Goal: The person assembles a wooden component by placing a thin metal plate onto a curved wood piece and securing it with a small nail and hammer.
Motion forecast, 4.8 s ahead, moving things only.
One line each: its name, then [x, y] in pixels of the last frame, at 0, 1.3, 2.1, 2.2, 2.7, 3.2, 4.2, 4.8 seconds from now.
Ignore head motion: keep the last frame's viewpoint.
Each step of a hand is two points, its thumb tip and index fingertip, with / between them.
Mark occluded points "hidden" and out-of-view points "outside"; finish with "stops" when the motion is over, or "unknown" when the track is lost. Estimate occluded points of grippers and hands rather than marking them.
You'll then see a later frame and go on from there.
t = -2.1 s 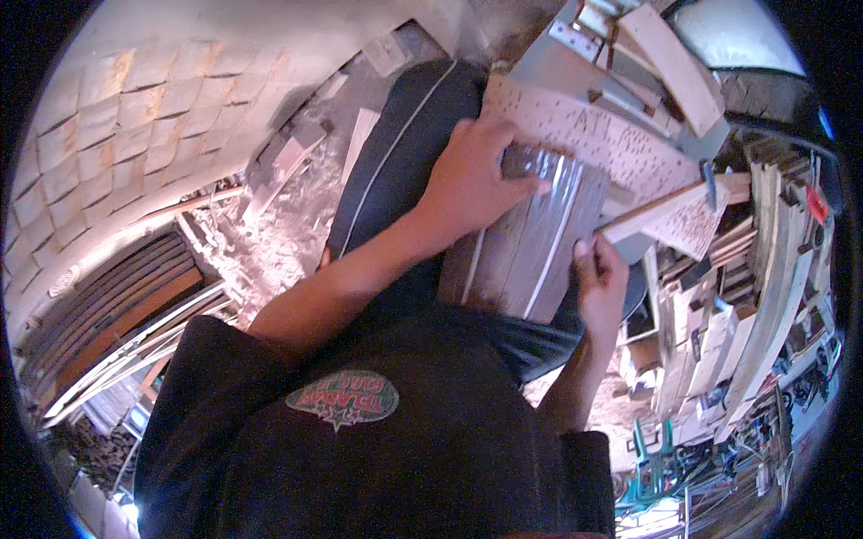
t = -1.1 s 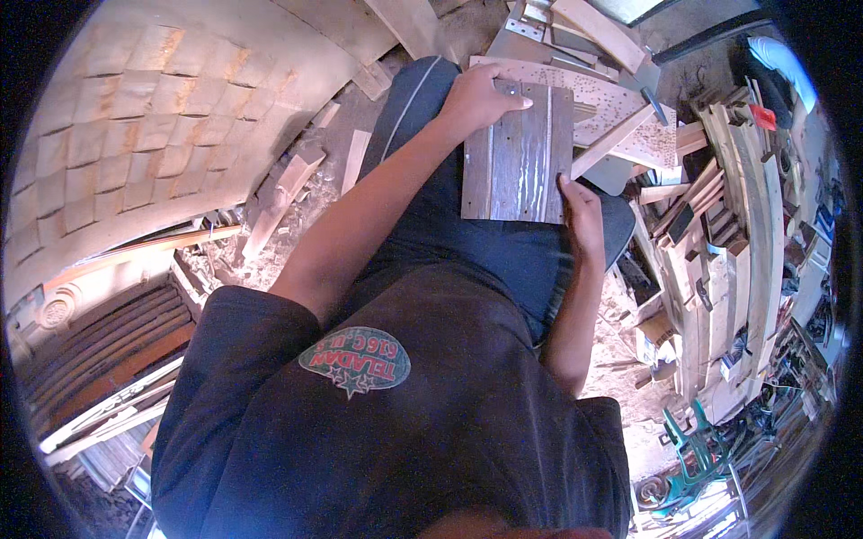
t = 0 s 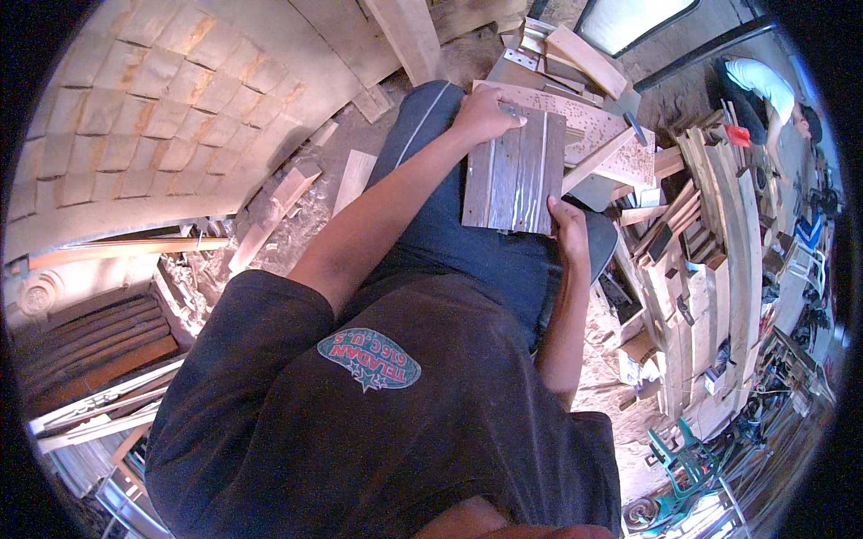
small nail: hidden hidden hidden hidden [543, 112] [535, 119] stops
left hand: [524, 123]/[508, 102] [520, 135]/[503, 118] stops
right hand: [550, 198]/[540, 212] [543, 226]/[540, 237] [596, 198]/[586, 196] [609, 177]/[599, 172] [552, 109]/[555, 107] [545, 116]/[548, 116] [533, 121]/[532, 111] [535, 125]/[535, 114]

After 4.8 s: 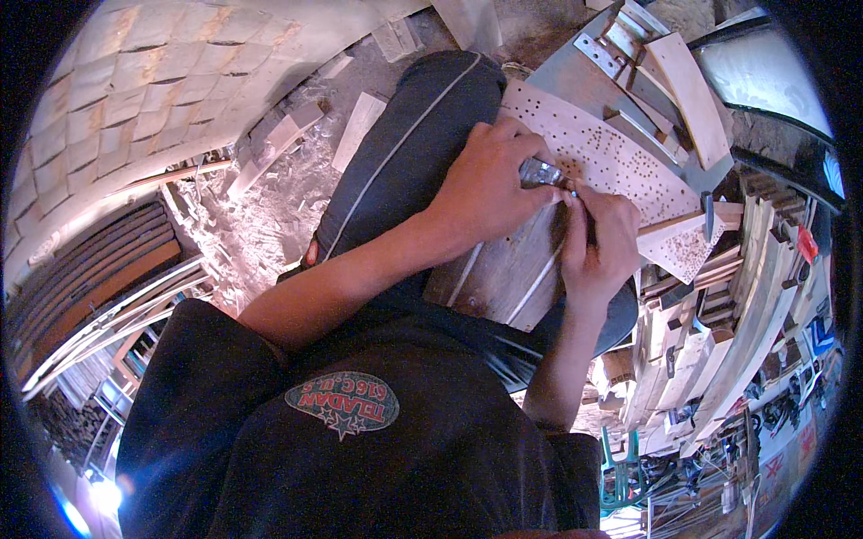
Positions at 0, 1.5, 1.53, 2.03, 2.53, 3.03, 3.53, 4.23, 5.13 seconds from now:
curved dark wood panel with light stripes: [506, 253] [503, 269] [503, 268] [502, 265] [504, 260] [510, 253] [512, 243] [514, 235] [528, 246]
small nail: [565, 190] [569, 191] [568, 191] [579, 189] [573, 182] [566, 175] [566, 171] hidden hidden
left hand: [548, 194]/[543, 164] [557, 205]/[568, 181] [558, 205]/[568, 182] [567, 193]/[567, 186] [568, 189]/[568, 178] [566, 177]/[560, 168] [567, 176]/[563, 160] [565, 176]/[563, 165] [580, 188]/[580, 176]
right hand: [572, 200]/[577, 187] [575, 200]/[578, 186] [575, 199]/[578, 187] [571, 194]/[591, 188] [573, 196]/[587, 181] [567, 190]/[576, 180] [570, 180]/[578, 174] [581, 199]/[601, 178] [609, 214]/[641, 233]

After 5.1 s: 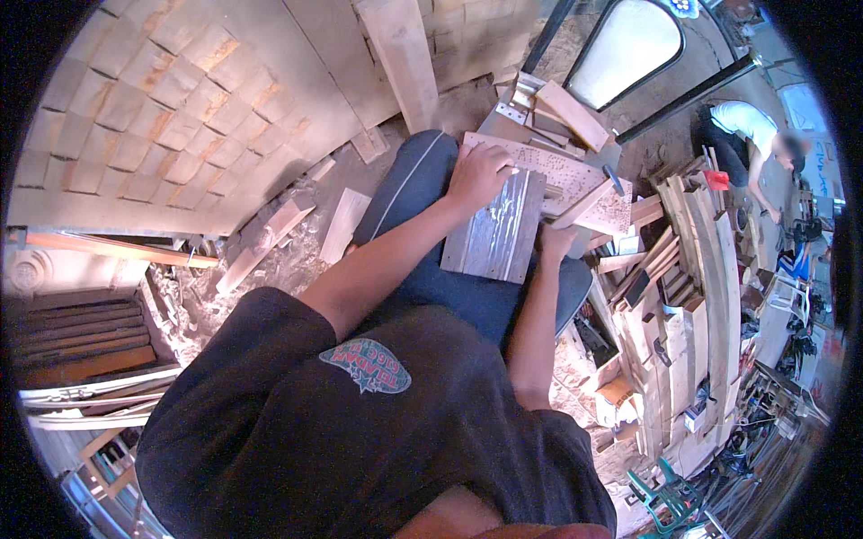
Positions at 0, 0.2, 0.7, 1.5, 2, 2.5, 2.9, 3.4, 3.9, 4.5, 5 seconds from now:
hammer with wooden handle: [583, 206] [579, 212] [571, 235] [539, 218] [542, 224] [533, 225] [534, 222] stops
right hand: [544, 218]/[573, 224] [558, 222]/[582, 223] [560, 269]/[557, 270] [532, 271]/[536, 276] [527, 275]/[539, 269] [530, 271]/[545, 255] stops

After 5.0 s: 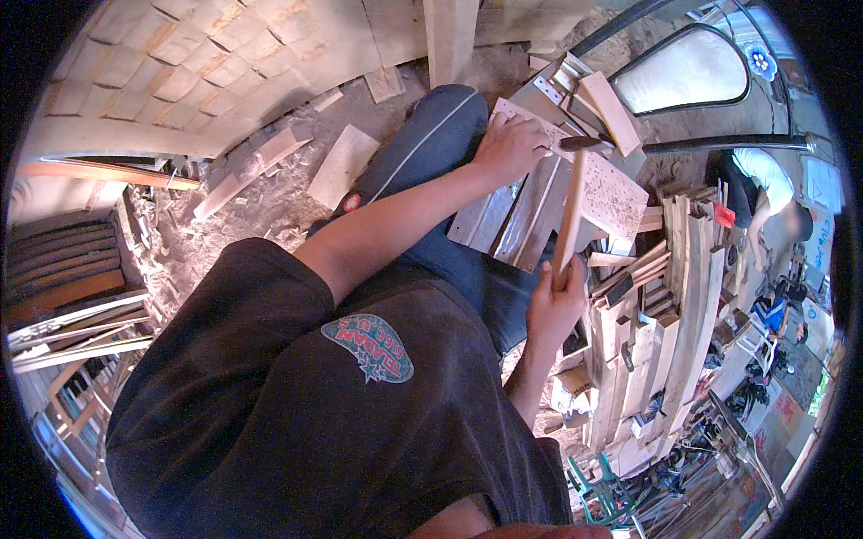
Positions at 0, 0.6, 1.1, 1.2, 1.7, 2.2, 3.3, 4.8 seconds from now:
left hand: [545, 153]/[542, 149] [542, 155]/[542, 149] [544, 155]/[541, 151] [544, 156]/[542, 151] [543, 156]/[541, 150] [542, 153]/[540, 149] [543, 157]/[541, 142] [534, 164]/[526, 127]

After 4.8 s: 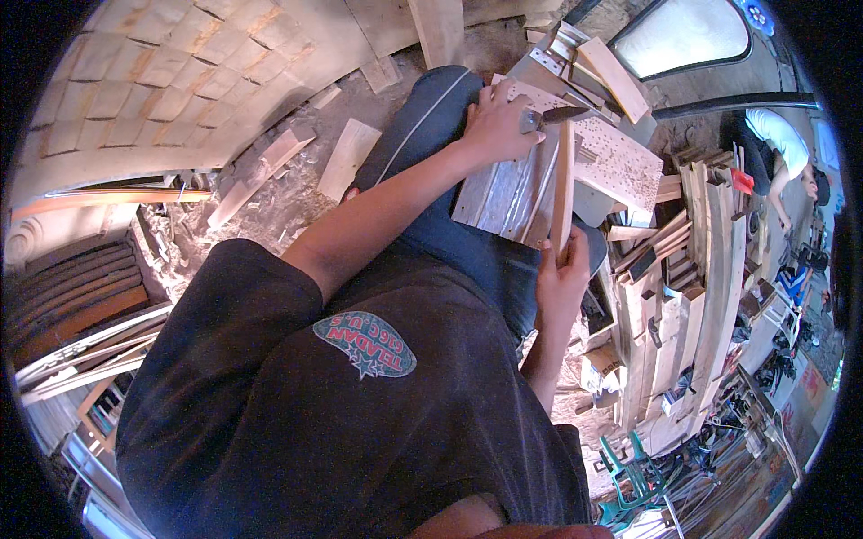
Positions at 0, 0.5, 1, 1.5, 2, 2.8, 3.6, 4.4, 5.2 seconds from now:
hammer with wooden handle: [562, 191] [596, 211] [564, 186] [562, 193] [584, 195] [590, 198] [577, 197] [568, 198] [567, 196]
left hand: [539, 139]/[526, 101] [495, 155]/[492, 137] [512, 153]/[521, 161] [515, 162]/[527, 165] stops
right hand: [551, 241]/[565, 225] [566, 221]/[571, 229] [549, 234]/[562, 225] [547, 242]/[560, 237] [550, 240]/[561, 238] [553, 237]/[561, 242] [554, 228]/[554, 228] [548, 242]/[555, 244] [548, 240]/[557, 249]

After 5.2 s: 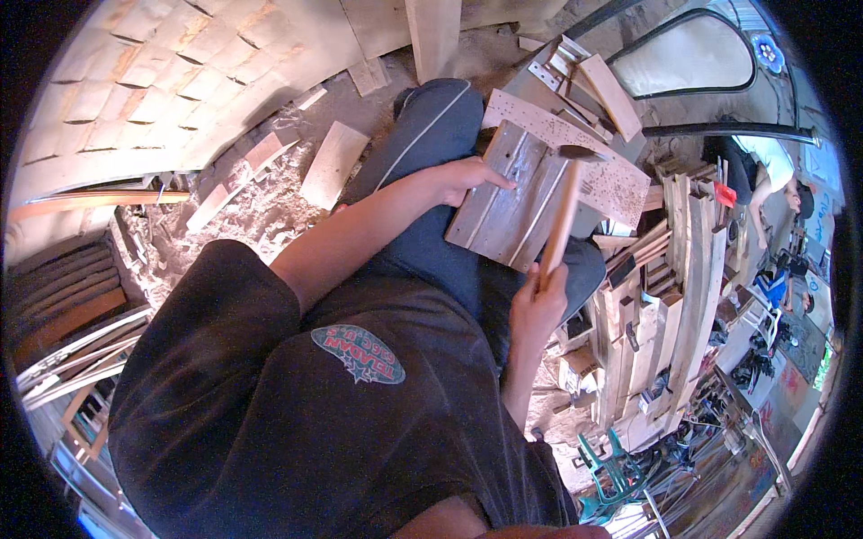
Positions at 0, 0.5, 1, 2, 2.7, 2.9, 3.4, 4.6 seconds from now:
hammer with wooden handle: [561, 221] [579, 224] [592, 227] [587, 225] [585, 228] [558, 220] [582, 241] [597, 245]
right hand: [541, 264]/[549, 272] [543, 263]/[551, 273] [547, 267]/[555, 276] [549, 256]/[557, 266] [540, 263]/[550, 271] [537, 262]/[550, 269] [543, 263]/[553, 273] [562, 258]/[560, 270]

